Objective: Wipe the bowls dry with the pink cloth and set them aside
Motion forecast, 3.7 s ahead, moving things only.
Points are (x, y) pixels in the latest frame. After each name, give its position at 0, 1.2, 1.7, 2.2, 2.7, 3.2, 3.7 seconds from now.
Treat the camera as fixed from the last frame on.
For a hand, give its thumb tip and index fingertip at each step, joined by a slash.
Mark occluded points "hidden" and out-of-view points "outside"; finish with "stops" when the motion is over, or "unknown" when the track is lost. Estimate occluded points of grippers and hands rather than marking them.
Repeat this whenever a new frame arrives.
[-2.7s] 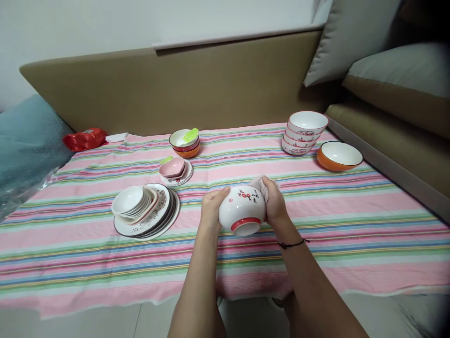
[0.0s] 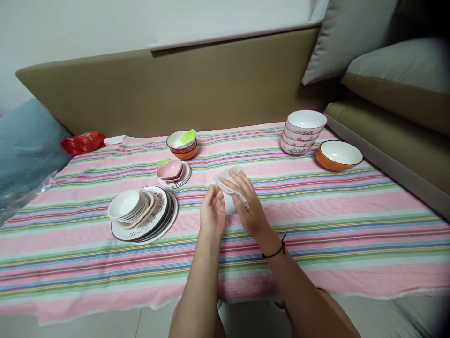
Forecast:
white bowl with red foot and floral print: (231, 195) (229, 188) (226, 185) (220, 183) (229, 185) (228, 183) (230, 188)
pale pink cloth: (231, 183) (252, 181) (253, 195) (242, 206) (247, 187) (248, 191) (248, 195)
left hand: (217, 184)/(223, 179) (216, 188)/(219, 175) (213, 188)/(215, 177) (211, 182)/(209, 173) (222, 185)/(222, 174) (213, 183)/(216, 176) (236, 187)/(238, 182)
right hand: (234, 196)/(222, 181) (255, 183)/(246, 168) (259, 181)/(245, 172) (251, 192)/(236, 195) (247, 193)/(244, 177) unknown

